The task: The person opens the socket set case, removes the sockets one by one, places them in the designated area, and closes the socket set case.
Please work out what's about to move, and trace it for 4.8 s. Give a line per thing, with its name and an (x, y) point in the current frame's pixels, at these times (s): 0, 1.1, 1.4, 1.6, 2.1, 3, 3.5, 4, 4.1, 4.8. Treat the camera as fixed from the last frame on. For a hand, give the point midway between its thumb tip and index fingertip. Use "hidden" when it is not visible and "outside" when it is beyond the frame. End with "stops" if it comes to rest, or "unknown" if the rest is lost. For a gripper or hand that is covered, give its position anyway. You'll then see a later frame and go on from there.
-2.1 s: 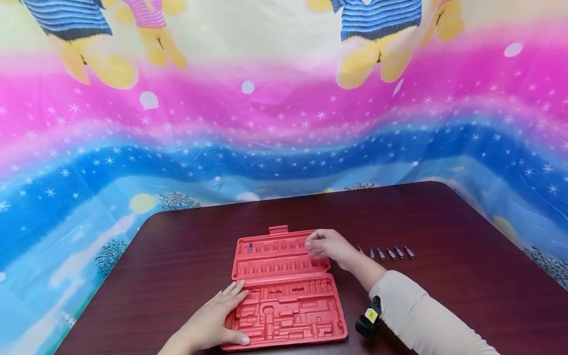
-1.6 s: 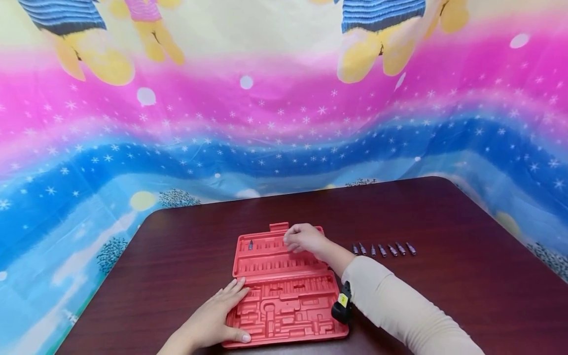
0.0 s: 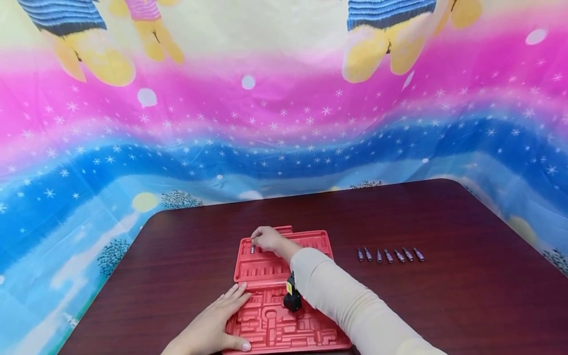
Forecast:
small metal bit socket: (253, 248) (251, 248) (252, 244) (255, 243) (267, 244) (314, 245) (353, 244) (395, 239) (400, 239) (431, 246)
right hand: (253, 242) (252, 244) (253, 238) (256, 238) (269, 240) (315, 242) (355, 241) (399, 234) (405, 234) (432, 244)

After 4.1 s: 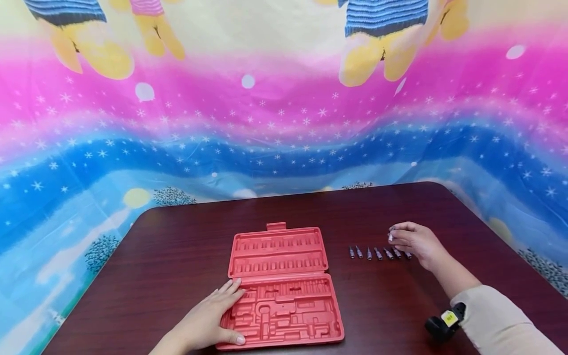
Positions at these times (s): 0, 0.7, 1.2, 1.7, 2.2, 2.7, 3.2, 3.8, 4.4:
small metal bit socket: (390, 237) (418, 244) (416, 246) stops
right hand: (394, 232) (419, 242) (419, 246) (419, 248) (421, 247) (417, 238) (366, 230) (321, 232) (313, 216)

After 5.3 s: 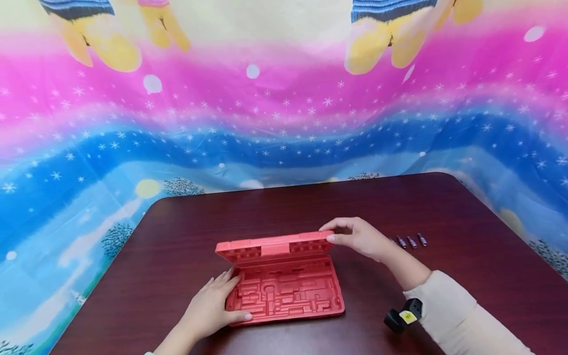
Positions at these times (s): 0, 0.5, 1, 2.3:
left hand: (247, 295) (216, 263) (267, 294) unknown
right hand: (325, 236) (329, 263) (328, 273) unknown

